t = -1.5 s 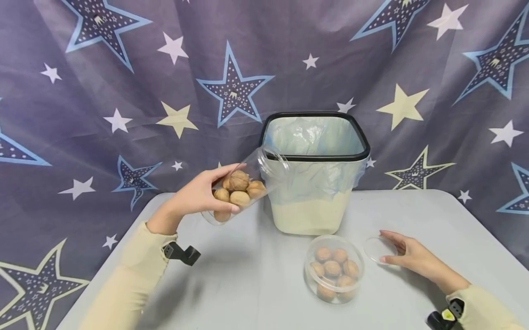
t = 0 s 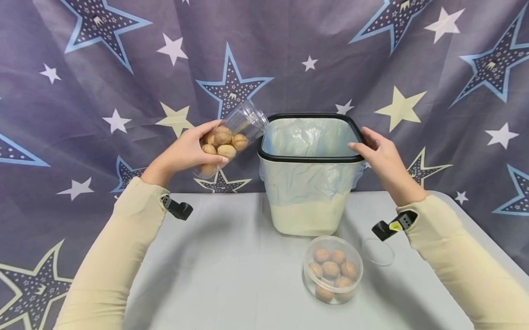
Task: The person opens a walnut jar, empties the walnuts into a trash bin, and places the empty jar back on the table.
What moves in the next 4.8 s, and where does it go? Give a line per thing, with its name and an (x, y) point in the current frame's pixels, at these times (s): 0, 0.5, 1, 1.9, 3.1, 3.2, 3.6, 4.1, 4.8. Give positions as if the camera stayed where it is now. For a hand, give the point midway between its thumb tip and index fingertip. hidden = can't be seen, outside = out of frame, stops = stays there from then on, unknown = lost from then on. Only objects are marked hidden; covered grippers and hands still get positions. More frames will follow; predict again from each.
clear plastic jar: (231, 139) (233, 137) (236, 136) (235, 131) (239, 125) (239, 125) (242, 123) (244, 121) (248, 120)
bunch of light brown walnuts: (222, 146) (225, 143) (228, 140) (230, 133) (234, 128) (234, 127) (237, 126) (239, 125) (251, 125)
left hand: (222, 140) (224, 136) (227, 136) (228, 131) (234, 127) (234, 126) (235, 125) (236, 124) (239, 123)

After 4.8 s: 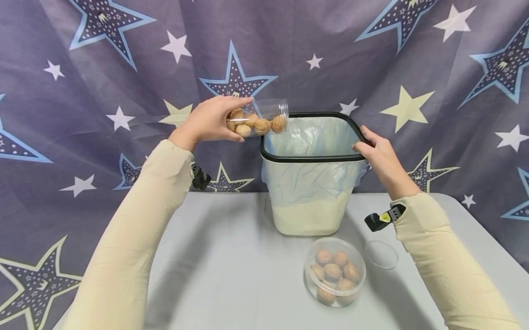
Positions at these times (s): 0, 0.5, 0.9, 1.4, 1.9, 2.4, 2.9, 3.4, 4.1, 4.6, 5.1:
clear plastic jar: (251, 119) (253, 119) (256, 119) (259, 118) (262, 118) (263, 118) stops
bunch of light brown walnuts: (254, 124) (255, 124) (258, 123) (261, 122) (263, 123) (264, 123) (265, 124) (268, 122) stops
left hand: (242, 122) (244, 121) (246, 121) (249, 120) (251, 120) (252, 120) stops

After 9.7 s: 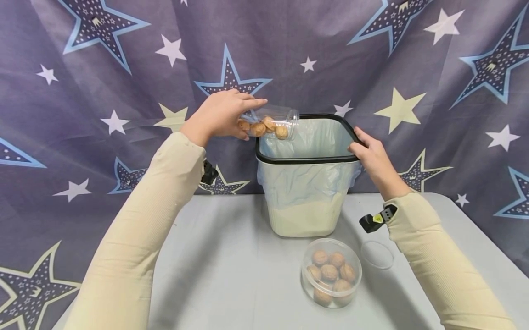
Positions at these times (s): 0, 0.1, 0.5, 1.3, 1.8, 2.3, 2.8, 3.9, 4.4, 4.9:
bunch of light brown walnuts: (264, 127) (264, 128) (264, 128) (267, 128) (274, 129) (284, 131) stops

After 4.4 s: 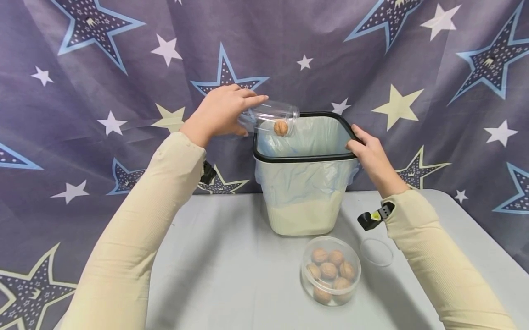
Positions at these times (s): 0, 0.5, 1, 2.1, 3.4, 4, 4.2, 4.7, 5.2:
clear plastic jar: (264, 116) (264, 118) (270, 121) (267, 118) (264, 118) (265, 115) (261, 112) (248, 107) (231, 114)
left hand: (251, 117) (251, 120) (255, 121) (252, 120) (251, 120) (250, 116) (247, 114) (235, 113) (219, 122)

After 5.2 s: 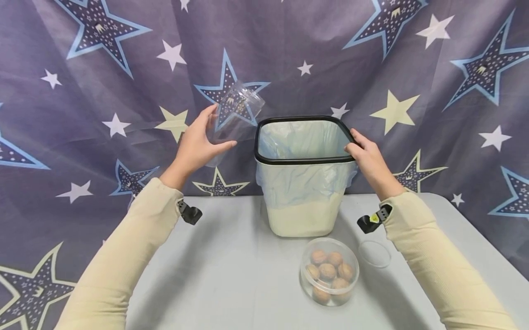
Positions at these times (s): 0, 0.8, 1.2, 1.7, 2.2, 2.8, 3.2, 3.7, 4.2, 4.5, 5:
clear plastic jar: (234, 117) (222, 158) (223, 169) (225, 186) (226, 191) (226, 198) (225, 200) stops
left hand: (222, 124) (214, 159) (216, 171) (219, 183) (220, 188) (222, 196) (220, 199) (220, 205) (214, 199) (207, 190) (206, 181)

